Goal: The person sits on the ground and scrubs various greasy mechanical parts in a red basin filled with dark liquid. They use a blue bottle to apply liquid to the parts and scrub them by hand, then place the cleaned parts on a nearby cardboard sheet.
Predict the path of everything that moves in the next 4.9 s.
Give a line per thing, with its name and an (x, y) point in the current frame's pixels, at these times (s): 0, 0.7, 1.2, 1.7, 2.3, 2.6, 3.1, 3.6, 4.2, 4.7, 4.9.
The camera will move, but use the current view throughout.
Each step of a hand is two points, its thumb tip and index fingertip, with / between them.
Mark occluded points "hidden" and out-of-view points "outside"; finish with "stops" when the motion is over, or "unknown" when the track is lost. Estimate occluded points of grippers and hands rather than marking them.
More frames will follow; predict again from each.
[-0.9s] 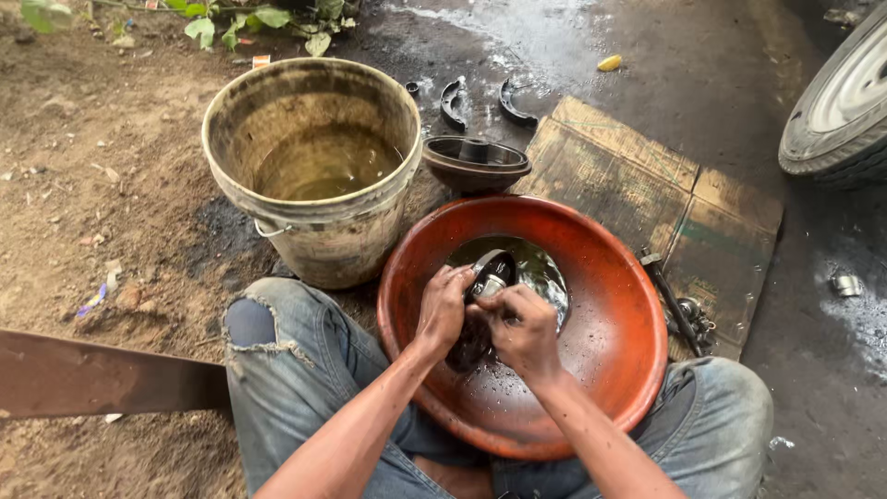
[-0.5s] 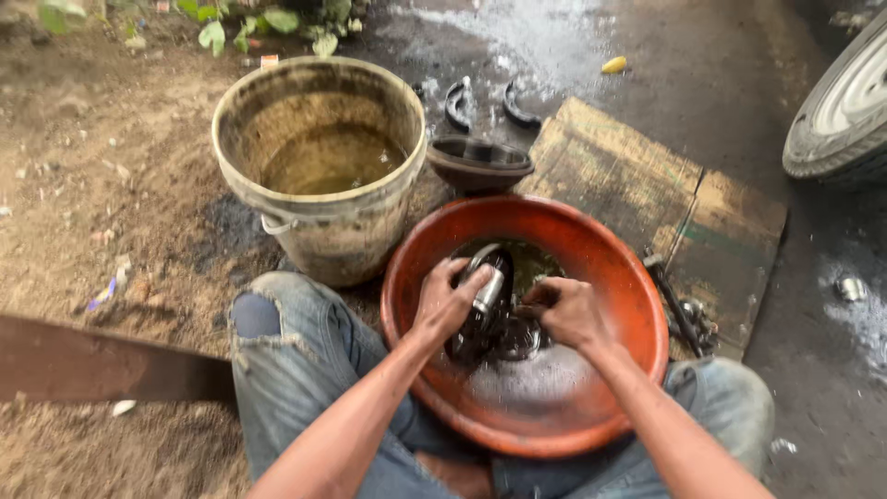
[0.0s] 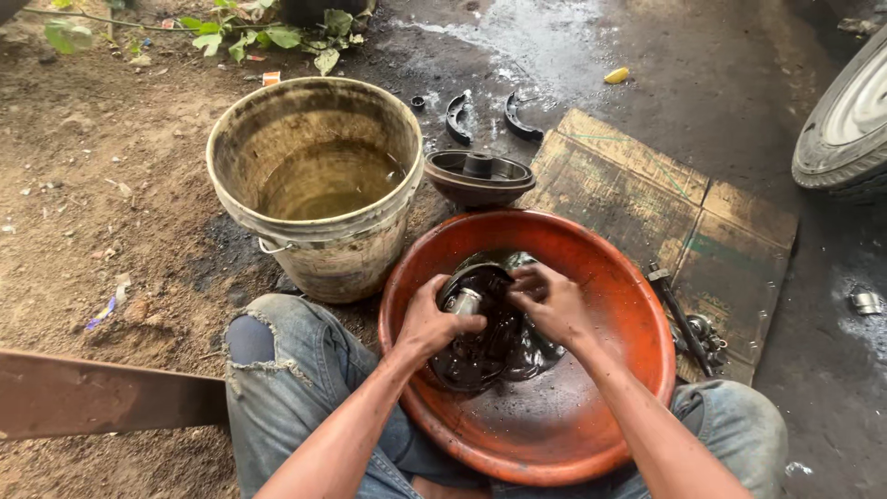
left hand: (479, 320)/(455, 280) (481, 334)/(469, 283) (476, 337)/(471, 278) (482, 337)/(472, 278) (488, 333)/(470, 283) (490, 335)/(477, 286) (488, 333)/(469, 286) (481, 326)/(453, 280) (479, 337)/(473, 281) (479, 329)/(440, 275) (479, 330)/(442, 277)
right hand: (511, 300)/(514, 276) (474, 321)/(453, 288) (467, 322)/(462, 274) (486, 322)/(455, 264) (480, 313)/(436, 279) (483, 305)/(459, 270) (482, 295)/(474, 257) (558, 314)/(543, 291) (478, 302)/(480, 292) (486, 300)/(483, 294) (491, 300)/(489, 295)

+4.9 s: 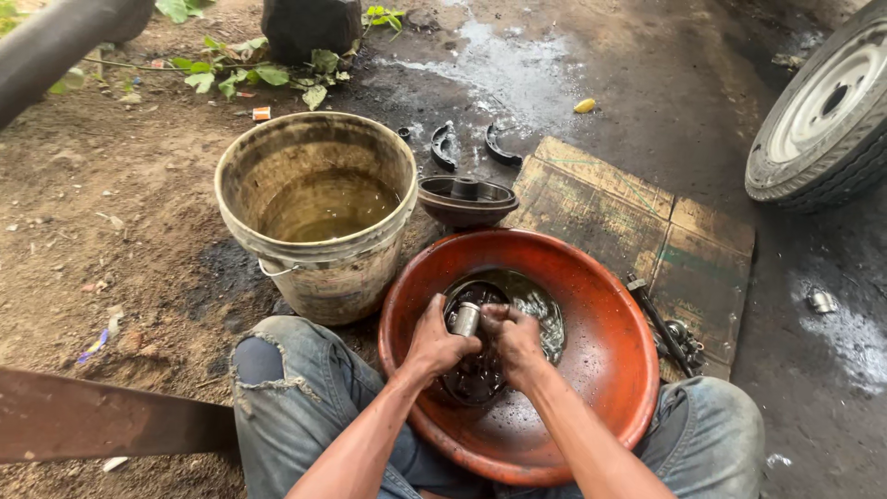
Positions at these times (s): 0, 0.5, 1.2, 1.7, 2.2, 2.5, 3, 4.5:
left hand: (476, 342)/(436, 293) (476, 312)/(445, 296) (467, 302)/(442, 302) (465, 304)/(451, 306) (469, 311)/(445, 309) (469, 312)/(452, 310) (474, 311)/(453, 309) (472, 315)/(440, 333)
right hand: (485, 312)/(483, 308) (520, 296)/(520, 286) (469, 340)/(462, 328) (481, 341)/(469, 332) (480, 343)/(469, 336) (475, 339)/(466, 334) (548, 299)/(537, 291) (488, 355)/(473, 348)

